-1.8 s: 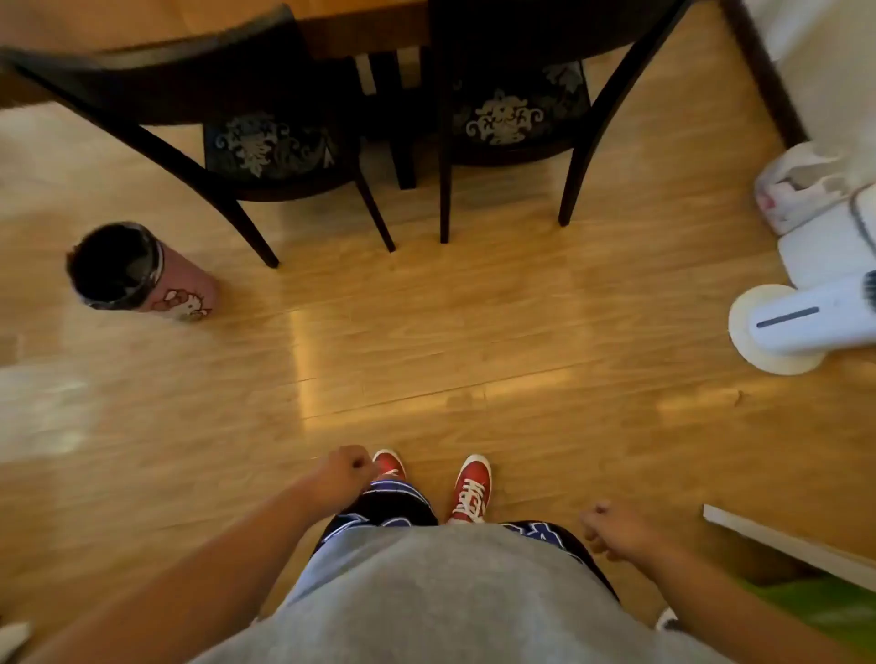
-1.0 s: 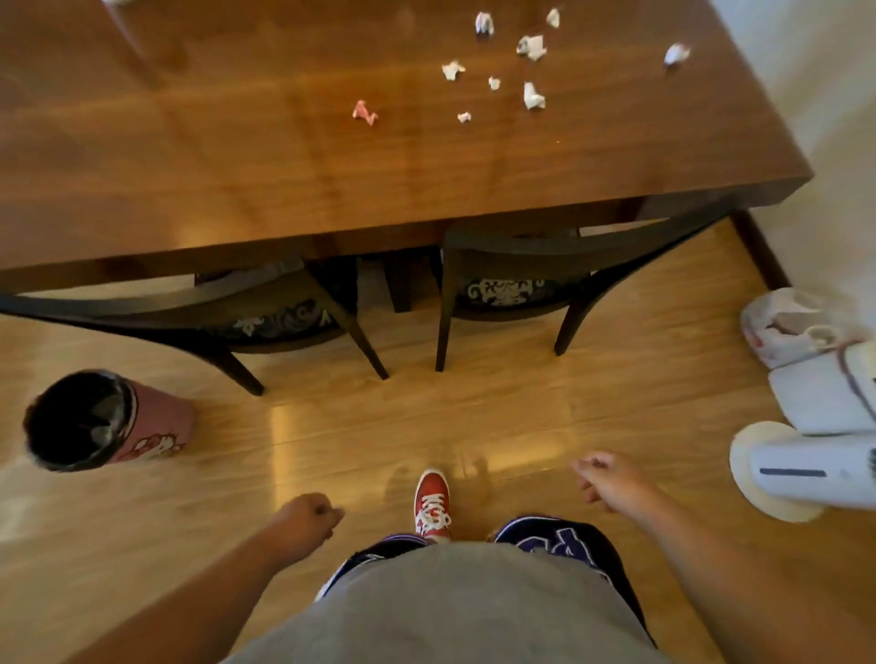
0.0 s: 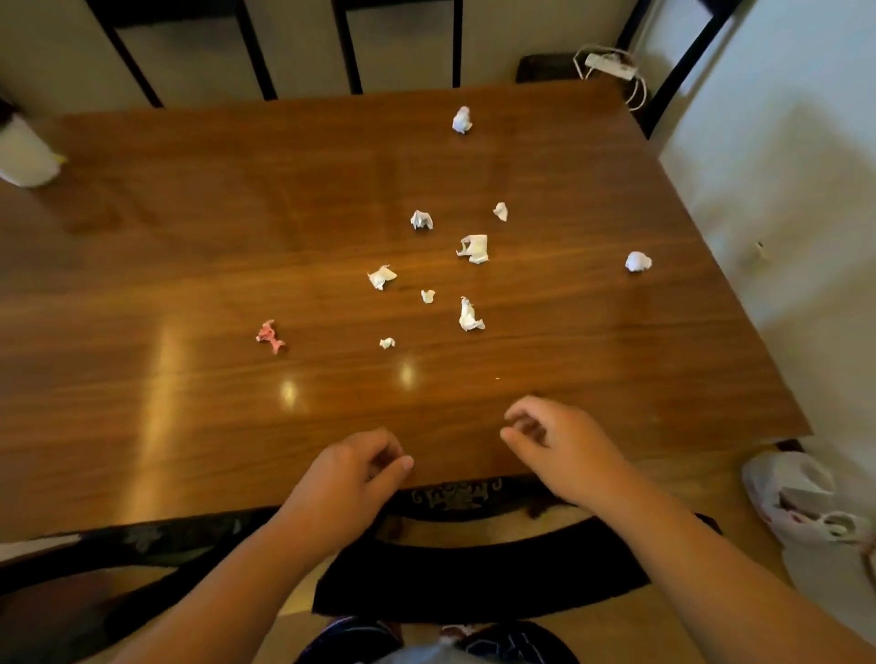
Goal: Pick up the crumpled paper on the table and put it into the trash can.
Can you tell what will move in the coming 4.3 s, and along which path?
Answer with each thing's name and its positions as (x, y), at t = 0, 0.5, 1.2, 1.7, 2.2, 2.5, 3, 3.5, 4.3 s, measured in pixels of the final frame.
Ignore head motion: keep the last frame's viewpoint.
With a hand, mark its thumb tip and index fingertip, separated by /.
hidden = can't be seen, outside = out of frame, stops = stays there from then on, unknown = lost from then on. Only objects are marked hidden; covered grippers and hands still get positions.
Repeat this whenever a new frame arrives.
tiny white paper scrap: (387, 342) (387, 342) (425, 314) hidden hidden hidden hidden hidden hidden
small white paper wad: (501, 211) (501, 211) (501, 211) (501, 211) (501, 211) (490, 208) (470, 204) (365, 317) (329, 332)
long crumpled white paper: (469, 316) (469, 316) (469, 316) (469, 316) (469, 316) (469, 316) (469, 316) (469, 316) (373, 289)
left hand: (410, 460)/(410, 467) (389, 348)/(385, 322) (425, 311)/(424, 306) (437, 296)/(447, 282) (508, 206)/(480, 218) (523, 211)/(490, 214) (480, 208)/(489, 214) (372, 293)/(376, 311) (334, 309)/(343, 319)
right hand: (500, 431)/(498, 418) (471, 384)/(509, 345) (474, 380)/(511, 354) (472, 381)/(508, 359) (469, 374)/(507, 355) (467, 380)/(509, 358) (467, 387)/(505, 361) (462, 338)/(460, 296) (370, 292)/(369, 288)

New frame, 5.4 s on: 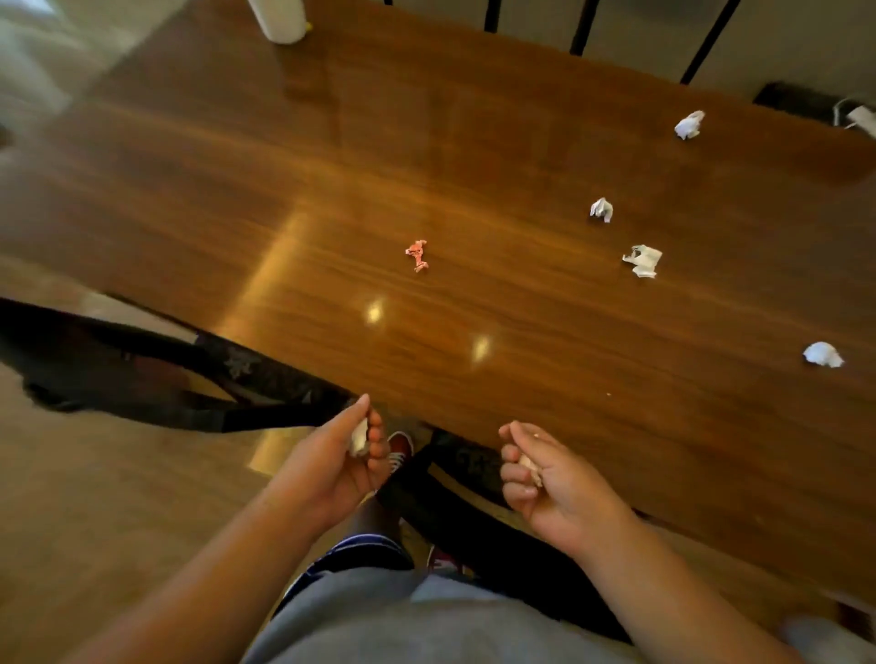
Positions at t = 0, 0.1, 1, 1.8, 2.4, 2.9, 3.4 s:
small white paper wad: (359, 437) (328, 479) outside outside outside outside outside
crumpled white paper piece: (531, 470) (519, 490) outside outside outside outside outside
left hand: (373, 399)/(380, 419) (336, 435)/(348, 460) outside outside outside outside outside
right hand: (509, 427)/(500, 434) (499, 446)/(487, 466) outside outside outside outside outside

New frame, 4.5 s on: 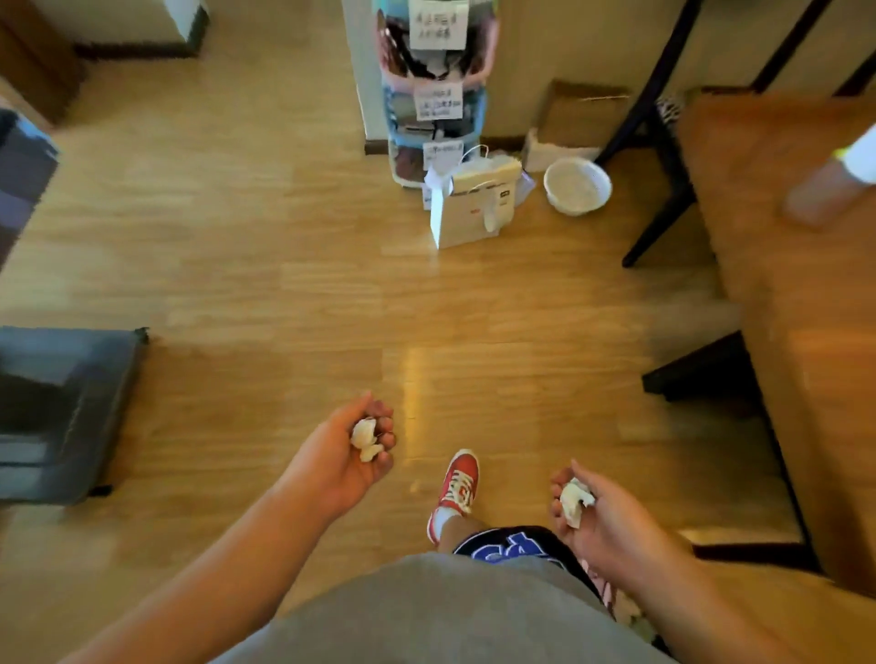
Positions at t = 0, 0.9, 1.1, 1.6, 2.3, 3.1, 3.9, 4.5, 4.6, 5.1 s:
small white paper wad: (364, 435) (458, 159) (532, 129) (700, 102) (795, 53) (835, 41) hidden hidden hidden hidden
crumpled white paper piece: (575, 500) (606, 206) (661, 217) (783, 220) outside hidden hidden hidden hidden hidden
left hand: (378, 395)/(383, 413) (475, 146)/(479, 153) (551, 122)/(555, 125) (719, 98)/(729, 100) (823, 56)/(814, 65) (865, 49)/(854, 54) outside (771, 149)/(765, 147) (737, 164)/(729, 164) (656, 199)/(648, 192)
right hand: (563, 467)/(554, 480) (606, 192)/(597, 189) (667, 203)/(653, 200) (790, 211)/(778, 204) outside outside outside (780, 237)/(768, 232) (738, 243)/(728, 237) (581, 286)/(571, 278)

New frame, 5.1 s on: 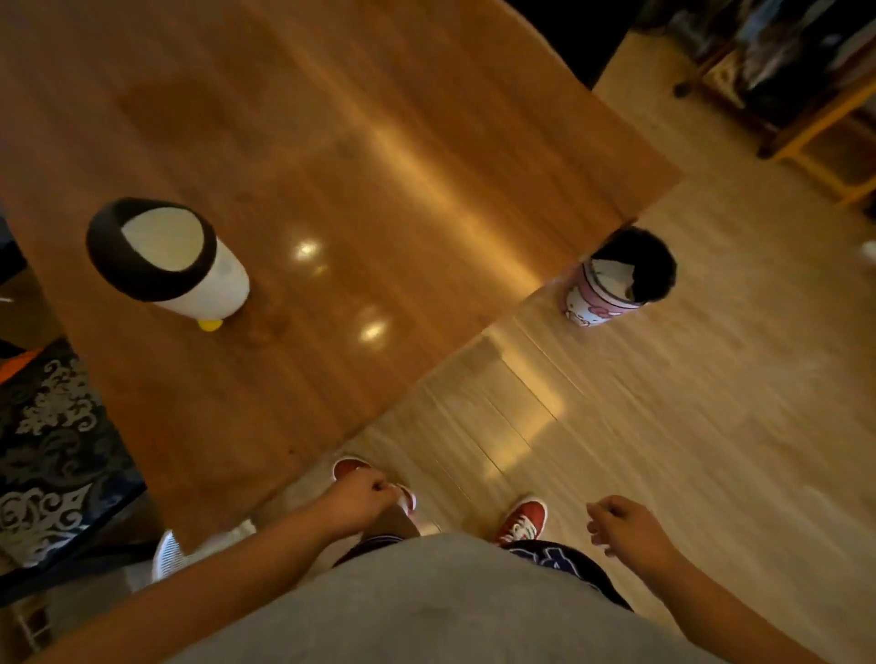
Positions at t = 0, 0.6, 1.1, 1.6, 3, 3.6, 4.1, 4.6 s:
left hand: (397, 490)/(387, 505) (577, 469)/(564, 484) (617, 381)/(612, 391) (809, 287)/(788, 296) (858, 50)/(847, 67) (778, 42)/(778, 54) outside outside
right hand: (591, 507)/(589, 524) (776, 596)/(770, 614) (849, 456)/(841, 469) outside outside outside outside outside

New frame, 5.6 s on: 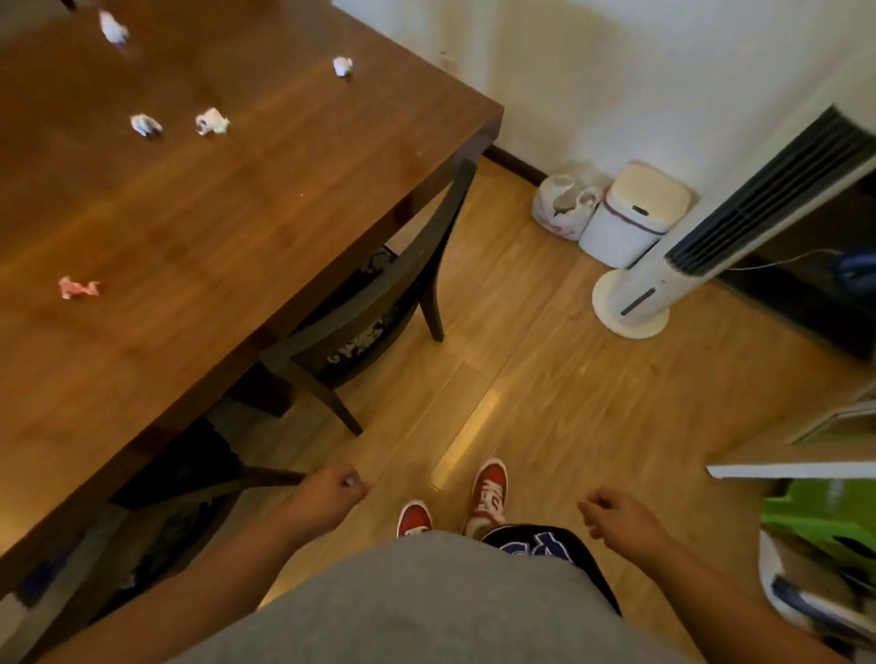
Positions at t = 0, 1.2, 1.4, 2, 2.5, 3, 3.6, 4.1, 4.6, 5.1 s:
crumpled pink paper: (78, 288) (78, 288) (78, 288) (88, 287) hidden hidden hidden hidden hidden (226, 179)
flat torn white paper: (211, 122) (211, 122) (211, 122) (211, 122) (211, 122) (211, 122) (211, 122) (231, 120) (267, 158) (237, 192)
round white paper ball: (342, 66) (342, 66) (342, 66) (342, 66) (342, 66) (342, 66) (342, 66) (342, 66) (342, 66) (329, 95)
left hand: (370, 482)/(365, 496) (141, 293)/(89, 275) (96, 296)/(43, 289) (92, 281)/(74, 272) (100, 280)/(115, 269) (224, 149)/(194, 151) (234, 112)/(197, 114) (235, 126)/(233, 120) (268, 144)/(256, 134) (214, 164)/(228, 165)
right hand: (580, 505)/(584, 519) (246, 238)/(240, 209) (233, 246)/(230, 203) (236, 248)/(241, 209) (243, 247)/(243, 212) (307, 184)/(303, 159) (324, 180)/(318, 163) (326, 168)/(318, 158) (332, 86)/(335, 57) (320, 96)/(317, 91)

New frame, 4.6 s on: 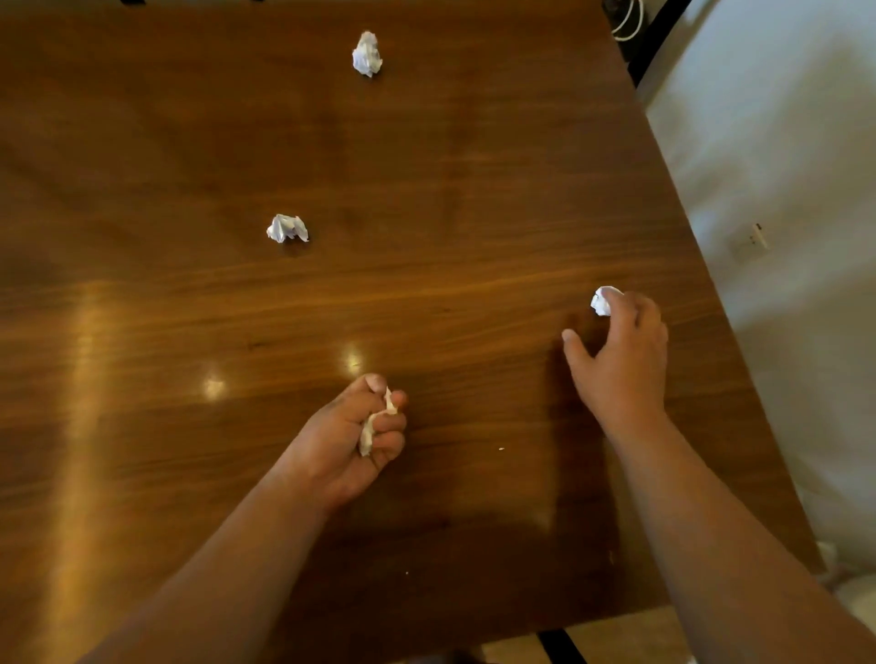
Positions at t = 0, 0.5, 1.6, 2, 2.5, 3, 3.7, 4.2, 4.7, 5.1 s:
crumpled pink paper: hidden (268, 465) outside outside hidden hidden hidden hidden hidden hidden
flat torn white paper: (374, 427) (273, 496) outside outside hidden hidden hidden hidden hidden hidden
round white paper ball: (605, 300) (551, 339) outside outside hidden outside hidden hidden outside outside
left hand: (393, 403)/(384, 388) (280, 416)/(283, 458) outside outside unknown
right hand: (566, 332)/(605, 293) (535, 342)/(539, 322) outside outside unknown

